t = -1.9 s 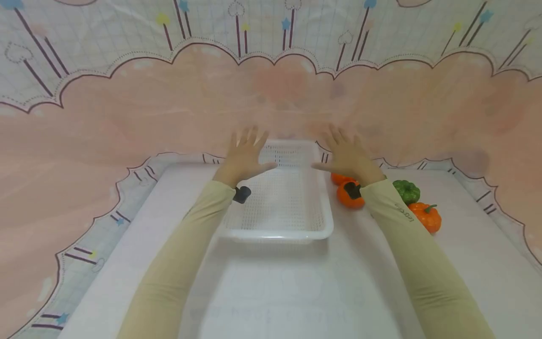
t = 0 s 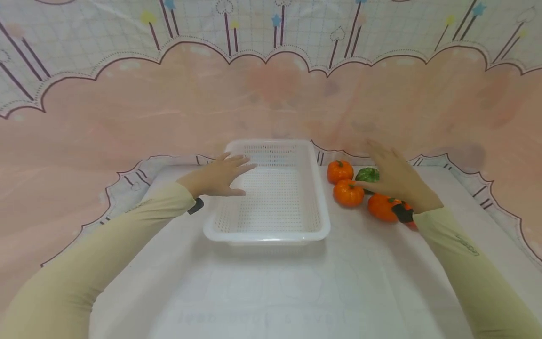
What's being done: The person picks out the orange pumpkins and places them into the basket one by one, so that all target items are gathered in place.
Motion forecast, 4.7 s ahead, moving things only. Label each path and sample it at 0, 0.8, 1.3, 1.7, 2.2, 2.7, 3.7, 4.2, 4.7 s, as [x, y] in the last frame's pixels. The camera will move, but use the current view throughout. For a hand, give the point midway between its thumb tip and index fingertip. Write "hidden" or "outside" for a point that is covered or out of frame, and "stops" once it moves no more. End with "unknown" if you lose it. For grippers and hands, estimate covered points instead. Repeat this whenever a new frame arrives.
orange pumpkin with green stem: [412, 223] [412, 223] [412, 223] [412, 223] [412, 223] [412, 223] [416, 211] [420, 206] [423, 190]
left hand: [245, 180] [207, 170] [210, 173] [214, 174] [215, 175] [216, 180] stops
right hand: [352, 164] [381, 171] [403, 182] [410, 195] [415, 205] [415, 208] [417, 212] [423, 209] [426, 192]

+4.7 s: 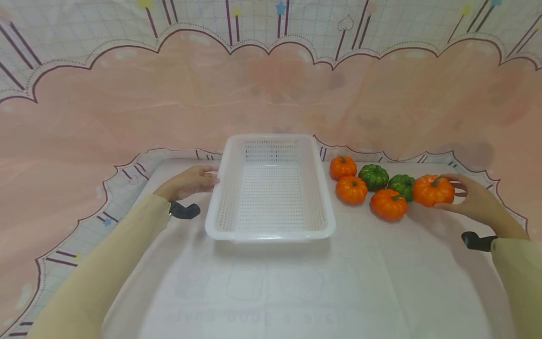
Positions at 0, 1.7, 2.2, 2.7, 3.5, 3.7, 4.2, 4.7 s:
orange pumpkin with green stem: [434, 191] hidden hidden [287, 133] [257, 148] [252, 151] [245, 160] [246, 172]

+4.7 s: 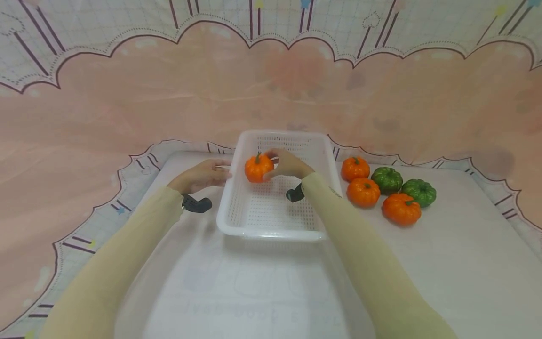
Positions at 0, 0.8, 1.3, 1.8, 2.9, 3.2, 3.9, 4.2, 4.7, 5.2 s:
orange pumpkin with green stem: [259, 169] [261, 179] [261, 180] [262, 179] stops
right hand: [257, 168] [259, 178] [260, 178] [261, 178] [263, 168] [263, 165] [265, 152] [271, 145] [284, 137] [301, 133]

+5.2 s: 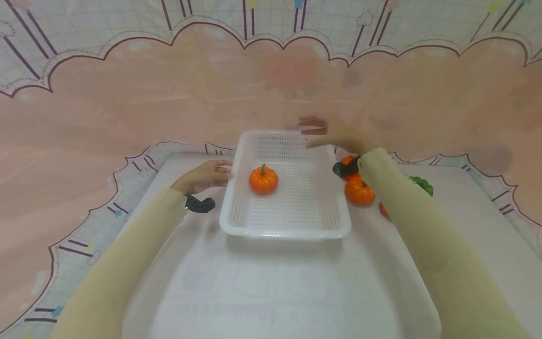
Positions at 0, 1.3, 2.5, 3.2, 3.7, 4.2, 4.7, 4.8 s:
orange pumpkin with green stem: [384, 211] [384, 211] [384, 211] [384, 211] [384, 211] [402, 207] stops
right hand: [297, 132] [355, 150] [406, 184] [405, 198] [402, 202] [399, 206] stops

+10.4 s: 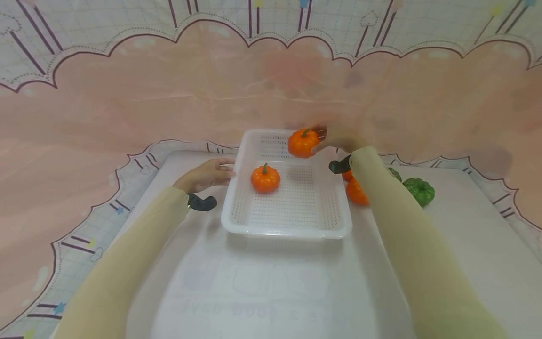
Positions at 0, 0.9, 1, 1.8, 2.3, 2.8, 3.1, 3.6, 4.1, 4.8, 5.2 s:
orange pumpkin with green stem: [303, 143] [286, 149] [285, 149] [281, 155] [283, 162] stops
right hand: [300, 141] [286, 149] [285, 149] [280, 155] [282, 160] [284, 162] [284, 162] [282, 152] [280, 144] [279, 129] [280, 118]

